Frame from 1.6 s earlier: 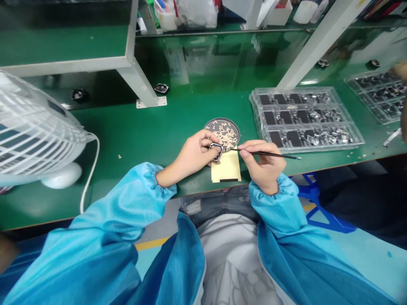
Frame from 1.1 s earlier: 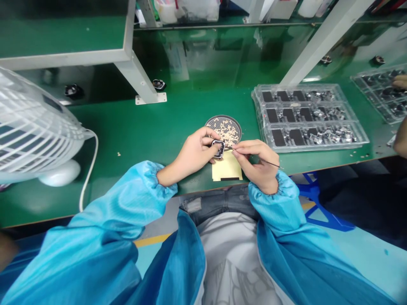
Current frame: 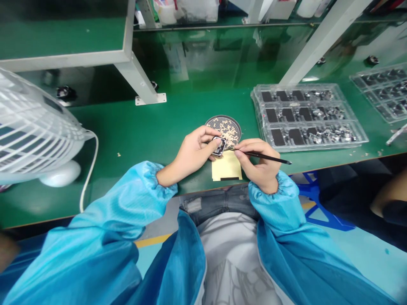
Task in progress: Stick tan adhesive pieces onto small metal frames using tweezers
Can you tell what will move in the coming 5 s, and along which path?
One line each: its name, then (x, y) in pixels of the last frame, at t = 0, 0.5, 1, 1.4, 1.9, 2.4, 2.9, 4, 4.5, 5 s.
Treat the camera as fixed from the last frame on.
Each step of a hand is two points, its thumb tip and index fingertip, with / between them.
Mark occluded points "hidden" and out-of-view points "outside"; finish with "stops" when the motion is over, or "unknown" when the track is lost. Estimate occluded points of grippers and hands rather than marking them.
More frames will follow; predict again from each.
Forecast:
black tweezers: (259, 155) (254, 156) (250, 153) (274, 155) (330, 108) (318, 113) (255, 146) (250, 144) (244, 149) (241, 152)
small square metal frame: (218, 146) (219, 146) (219, 149) (208, 131) (217, 143) (216, 150) (223, 144) (229, 148) (229, 152) (229, 154)
small screen with circuit board: hidden hidden hidden hidden (321, 111) (297, 116) (231, 151) (228, 151) (229, 153) (229, 155)
left hand: (226, 141)/(220, 136) (224, 139)/(221, 137) (225, 143)/(226, 140) (214, 130)/(209, 120) (225, 139)/(221, 136) (228, 140)/(222, 145) (222, 147)/(228, 135) (231, 157)/(234, 140) (234, 159)/(236, 145) (235, 158)/(233, 151)
right hand: (236, 154)/(240, 151) (231, 157)/(235, 153) (231, 157)/(236, 154) (275, 150)/(264, 158) (317, 113)/(324, 114) (294, 115)/(294, 112) (238, 153)/(238, 154) (232, 153)/(237, 153) (228, 158)/(232, 151) (228, 159)/(236, 157)

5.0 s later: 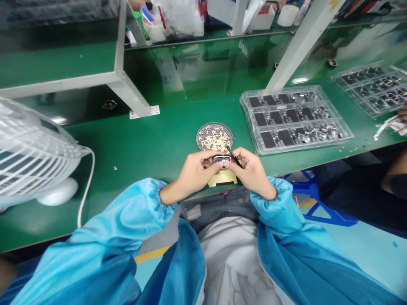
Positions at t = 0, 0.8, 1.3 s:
left hand: (228, 163)/(227, 156) (220, 162)/(225, 156) (218, 163)/(226, 157)

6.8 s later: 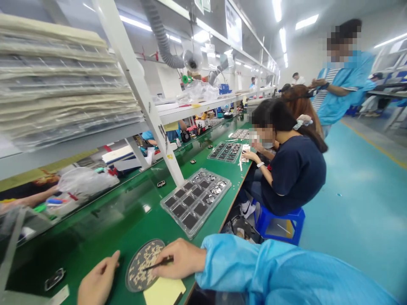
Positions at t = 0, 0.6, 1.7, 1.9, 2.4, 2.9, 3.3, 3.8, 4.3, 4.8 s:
black tweezers: (159, 264) (167, 257) (173, 244) (167, 256) (166, 278) (168, 273) (171, 258) (171, 262) (171, 261) (170, 258)
small square metal frame: (161, 183) (161, 183) (122, 226) (106, 278) (127, 300) (130, 300) (135, 298) (136, 297) (133, 296) (132, 296)
right hand: (150, 279)/(151, 266) (156, 268)/(159, 269) (163, 257)/(166, 255) (159, 271)/(161, 269) (159, 304)/(163, 296) (162, 290)/(163, 286) (163, 270)/(161, 269) (163, 275)/(159, 275) (162, 275)/(159, 273) (162, 274)/(159, 271)

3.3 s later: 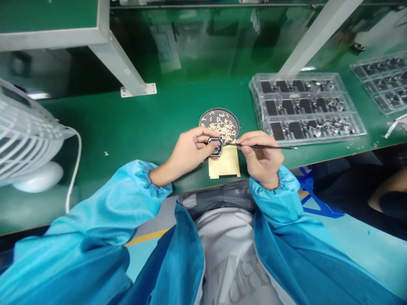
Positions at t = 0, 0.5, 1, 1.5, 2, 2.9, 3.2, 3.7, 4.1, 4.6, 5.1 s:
black tweezers: (259, 147) (256, 149) (258, 149) (256, 145) (253, 145) (331, 121) (330, 119) (260, 139) (238, 149) (242, 145) (241, 142)
small square metal frame: (215, 147) (215, 146) (216, 144) (218, 144) (211, 134) (216, 137) (217, 147) (216, 144) (223, 140) (227, 143) (228, 143)
small screen with circuit board: hidden hidden hidden hidden hidden (311, 129) (310, 128) (242, 146) (222, 150) (224, 147) (224, 146)
left hand: (220, 145)/(218, 138) (221, 144)/(218, 137) (223, 145)/(220, 136) (221, 138)/(221, 133) (213, 126)/(213, 123) (222, 139)/(216, 129) (224, 141)/(215, 138) (220, 140)/(223, 133) (218, 152)/(226, 132) (223, 153)/(227, 134) (226, 152)/(229, 135)
right hand: (242, 147)/(244, 145) (239, 151)/(238, 149) (240, 151)/(240, 147) (239, 149)/(239, 144) (239, 149)/(239, 145) (312, 132)/(320, 133) (311, 132)/(319, 129) (246, 145)/(250, 142) (229, 151)/(233, 137) (233, 147)/(240, 142) (231, 147)/(240, 143)

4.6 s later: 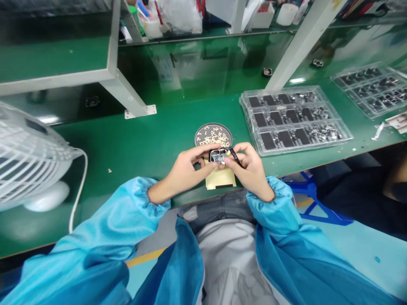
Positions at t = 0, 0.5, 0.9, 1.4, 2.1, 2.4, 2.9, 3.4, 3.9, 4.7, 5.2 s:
black tweezers: (235, 156) (233, 154) (237, 154) (235, 156) (235, 155) (239, 152) (235, 159) (230, 167) (229, 165) (253, 148) (259, 155)
small square metal frame: (218, 156) (218, 156) (218, 156) (219, 160) (219, 161) (217, 159) (215, 160) (214, 162) (211, 163) (174, 100) (158, 95)
small square metal frame: (267, 72) (267, 72) (267, 72) (267, 72) (267, 72) (267, 72) (267, 72) (267, 72) (267, 72) (267, 72) (260, 64)
left hand: (218, 165)/(221, 146) (220, 164)/(222, 148) (220, 164)/(220, 148) (221, 165)/(222, 151) (223, 163)/(223, 155) (217, 160)/(221, 151) (215, 162)/(221, 154) (215, 164)/(222, 156) (212, 164)/(220, 160) (173, 101)/(170, 94) (243, 87)/(244, 70)
right hand: (226, 159)/(233, 153) (224, 159)/(233, 154) (221, 162)/(232, 153) (219, 165)/(223, 157) (220, 165)/(222, 158) (222, 161)/(224, 149) (221, 163)/(222, 161) (221, 166)/(219, 162) (217, 167)/(218, 166) (243, 155)/(234, 155) (250, 155)/(242, 163)

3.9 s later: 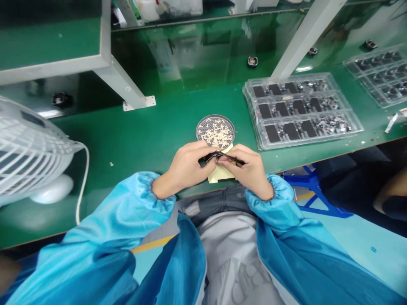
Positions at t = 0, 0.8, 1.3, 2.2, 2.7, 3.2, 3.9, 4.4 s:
black tweezers: (231, 158) (257, 141) (263, 148) (242, 164) (242, 166) (260, 151) (250, 154) (252, 155)
small square metal frame: (213, 157) (173, 90) (157, 85) stops
small square metal frame: (252, 61) (252, 61) (253, 57) (207, 141) (204, 149) (208, 154) stops
left hand: (214, 158)/(222, 154) (173, 91)/(169, 83) (246, 75)/(248, 56) (217, 149)/(213, 125) (217, 157)/(216, 134) (216, 151)/(214, 144) stops
right hand: (220, 161)/(220, 159) (246, 148)/(237, 148) (253, 148)/(244, 156) (227, 174)/(227, 171) (230, 176)/(231, 172) (239, 153)/(242, 150) (231, 155)/(229, 153) (231, 157)/(230, 154)

